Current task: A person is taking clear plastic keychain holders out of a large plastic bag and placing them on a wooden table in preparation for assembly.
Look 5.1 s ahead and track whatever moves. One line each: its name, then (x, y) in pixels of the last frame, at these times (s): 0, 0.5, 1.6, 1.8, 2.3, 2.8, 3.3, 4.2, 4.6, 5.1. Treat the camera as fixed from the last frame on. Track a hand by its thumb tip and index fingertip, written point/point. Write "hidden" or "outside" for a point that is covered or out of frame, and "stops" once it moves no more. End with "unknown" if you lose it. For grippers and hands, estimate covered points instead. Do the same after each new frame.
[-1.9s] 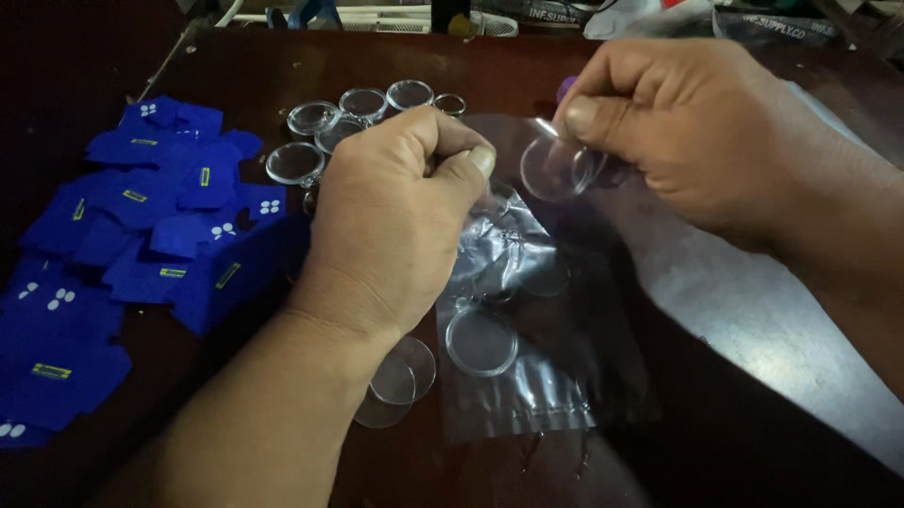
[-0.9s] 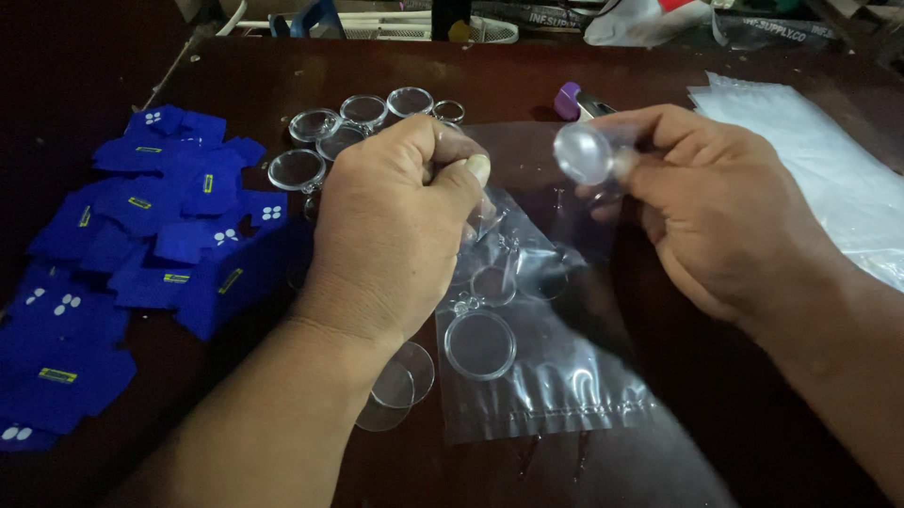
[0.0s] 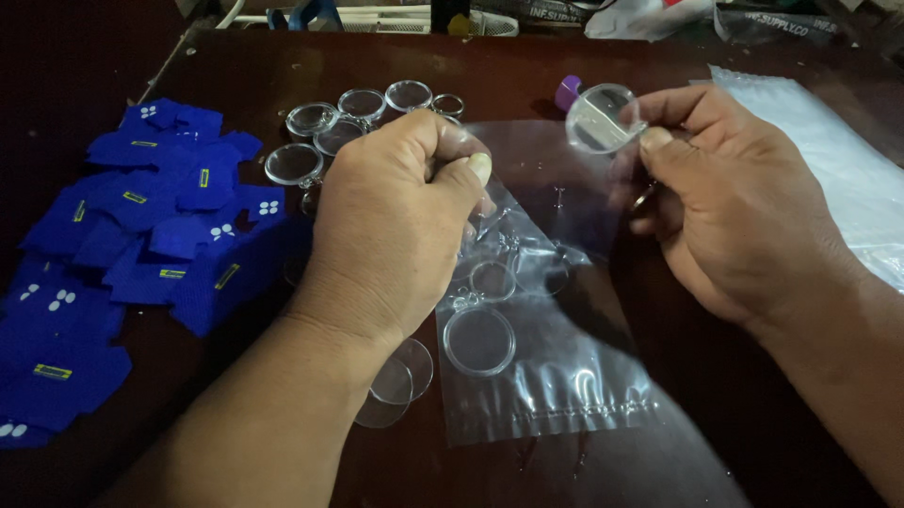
clear plastic bag: (540, 285) (540, 291) (542, 286) (542, 287) (531, 296) (532, 282) (532, 277) (534, 270) (539, 265) (549, 250)
clear round keychain holder with metal ring: (603, 120) (601, 125) (560, 147) (553, 177) (527, 202) (510, 204) (507, 234) (679, 58) (592, 96) (623, 48)
left hand: (475, 162)/(491, 184) (478, 175)/(497, 193) (486, 166)/(494, 191) (490, 166)/(508, 176) (479, 172)/(497, 182) (474, 157)/(485, 179) (474, 154)/(482, 177) (471, 148)/(478, 173) (473, 158)/(483, 164) (478, 156)/(487, 156)
right hand: (645, 137)/(628, 119) (622, 124)/(607, 104) (582, 97)/(562, 97) (561, 130)/(547, 136) (574, 161)/(552, 166) (530, 224)/(520, 197) (556, 206)/(527, 161) (693, 62)/(688, 59) (611, 80)/(612, 87) (629, 54)/(611, 85)

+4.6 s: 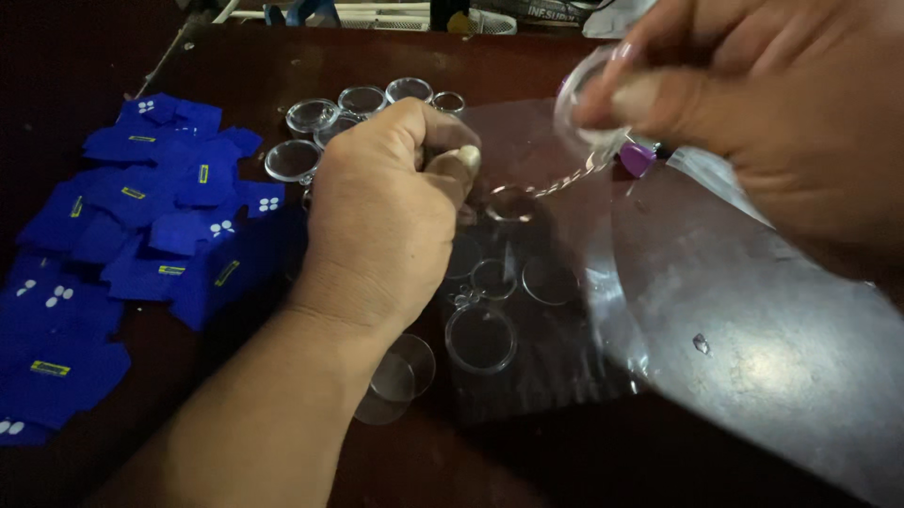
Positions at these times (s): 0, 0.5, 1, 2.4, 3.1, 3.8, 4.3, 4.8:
clear round keychain holder with metal ring: (593, 96) (627, 48) (613, 39) (596, 114) (571, 108) (575, 106) (533, 286) (533, 286)
left hand: (474, 157)/(484, 163) (479, 154)/(489, 155) (479, 158)/(487, 164) (485, 164)/(492, 169) (482, 165)/(497, 178) (469, 178)/(487, 167) (470, 169)/(482, 165) (465, 164)/(487, 158)
right hand: (613, 80)/(614, 87) (631, 54)/(613, 85) (648, 40)/(603, 42) outside/(582, 43) (586, 13)/(553, 69) outside/(572, 25) (575, 60)/(552, 66) (564, 334)/(553, 277)

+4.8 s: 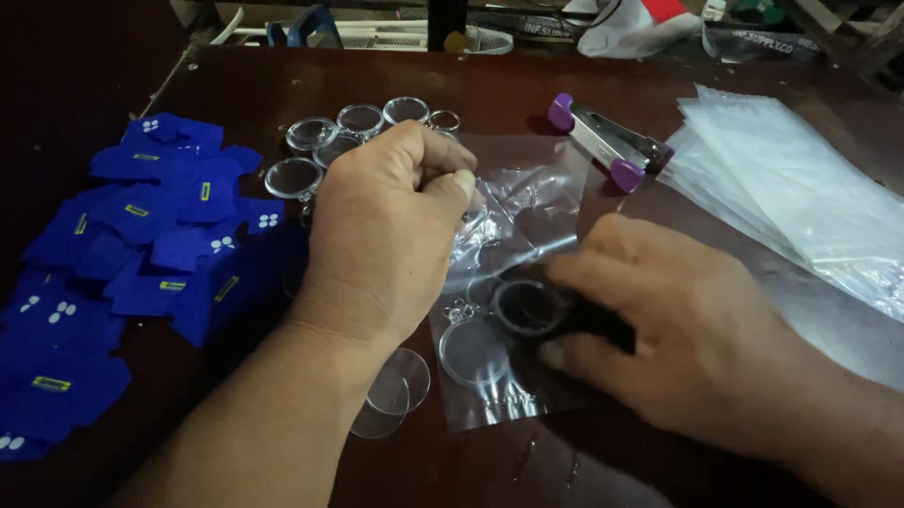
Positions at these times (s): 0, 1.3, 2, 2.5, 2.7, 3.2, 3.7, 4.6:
clear plastic bag: (516, 279) (529, 283) (525, 285) (525, 288) (524, 290) (529, 288) (527, 297) (531, 301)
clear round keychain holder with metal ring: (530, 305) (613, 213) (544, 190) (519, 164) (541, 167) (556, 130) (556, 125) (565, 73)
left hand: (459, 181)/(480, 174) (462, 178)/(480, 178) (466, 181)/(482, 178) (474, 185)/(474, 197) (474, 185)/(475, 194) (477, 187)/(481, 189) (494, 179)/(488, 196) (498, 183)/(495, 210)
right hand: (557, 345)/(546, 289) (657, 190)/(608, 203) (574, 143)/(558, 131) (563, 84)/(550, 80) (571, 69)/(556, 72) (590, 27)/(612, 95) (600, 7)/(591, 43) (675, 12)/(670, 37)

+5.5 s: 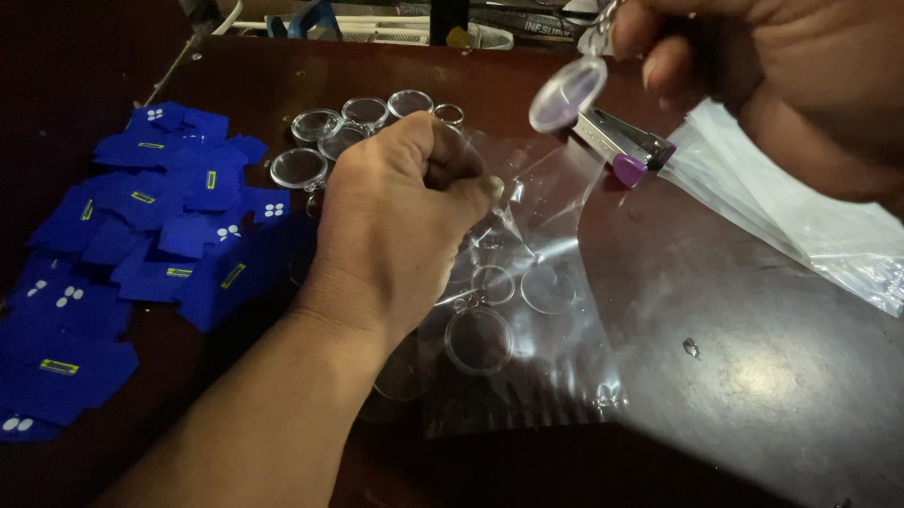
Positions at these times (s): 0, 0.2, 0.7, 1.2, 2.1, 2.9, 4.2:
clear round keychain holder with metal ring: (566, 95) (561, 137) (528, 159) (531, 156) (531, 147) (553, 292) (551, 290)
left hand: (496, 182)/(486, 188) (496, 183)/(478, 189) (500, 179)/(491, 182) (497, 177)/(501, 171) (499, 177)/(502, 168) (494, 175)/(483, 181) (486, 178)/(479, 182)
right hand: outside/(637, 19) outside/(591, 24) (581, 52)/(570, 74) (576, 43)/(554, 60) (567, 50)/(550, 49) (581, 125)/(559, 106) (617, 284)/(595, 231)

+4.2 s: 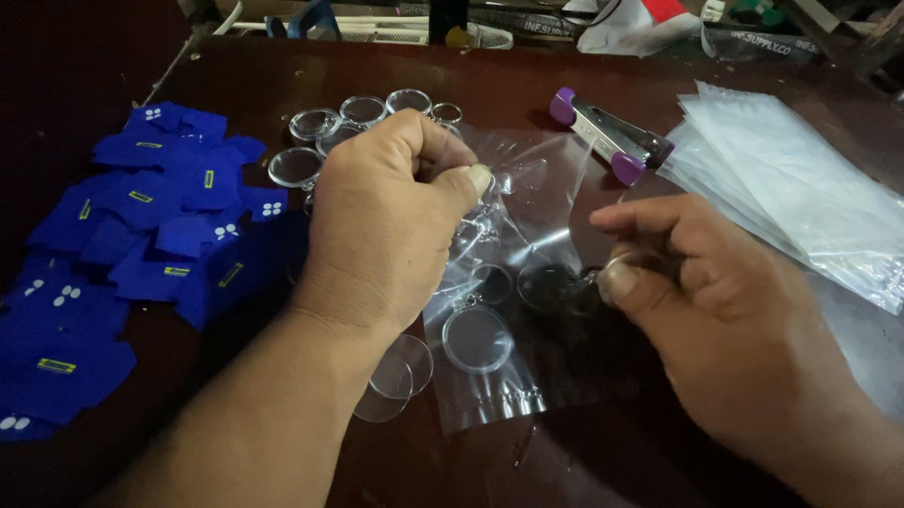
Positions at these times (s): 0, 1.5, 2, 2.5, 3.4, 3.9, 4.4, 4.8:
clear round keychain holder with metal ring: (548, 288) (622, 91) (589, 128) (553, 134) (546, 127) (523, 149) (540, 115) (530, 144)
right hand: (614, 282)/(592, 229) (631, 85)/(622, 46) (597, 92)/(607, 80) (561, 97)/(569, 85) (542, 100)/(551, 93) (522, 121)/(531, 109) (534, 83)/(546, 84) (531, 112)/(536, 104)

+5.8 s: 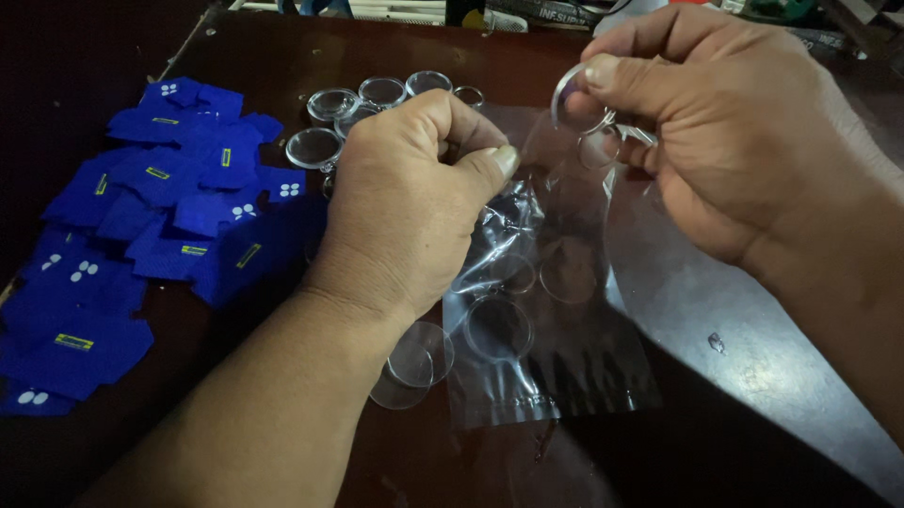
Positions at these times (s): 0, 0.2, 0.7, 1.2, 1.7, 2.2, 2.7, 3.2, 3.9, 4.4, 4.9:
clear round keychain holder with metal ring: (582, 99) (569, 120) (601, 153) (556, 162) (526, 163) (525, 167) (524, 156) (526, 156) (654, 166) (641, 153) (666, 66)
right hand: (582, 67)/(591, 64) (570, 91)/(573, 84) (665, 149)/(650, 114) (652, 187)/(642, 154) (549, 202)/(525, 182) (568, 195)/(542, 181) (573, 202)/(588, 172) (565, 204)/(605, 194) (647, 156)/(651, 148) (655, 149)/(643, 110) (680, 78)/(672, 69)

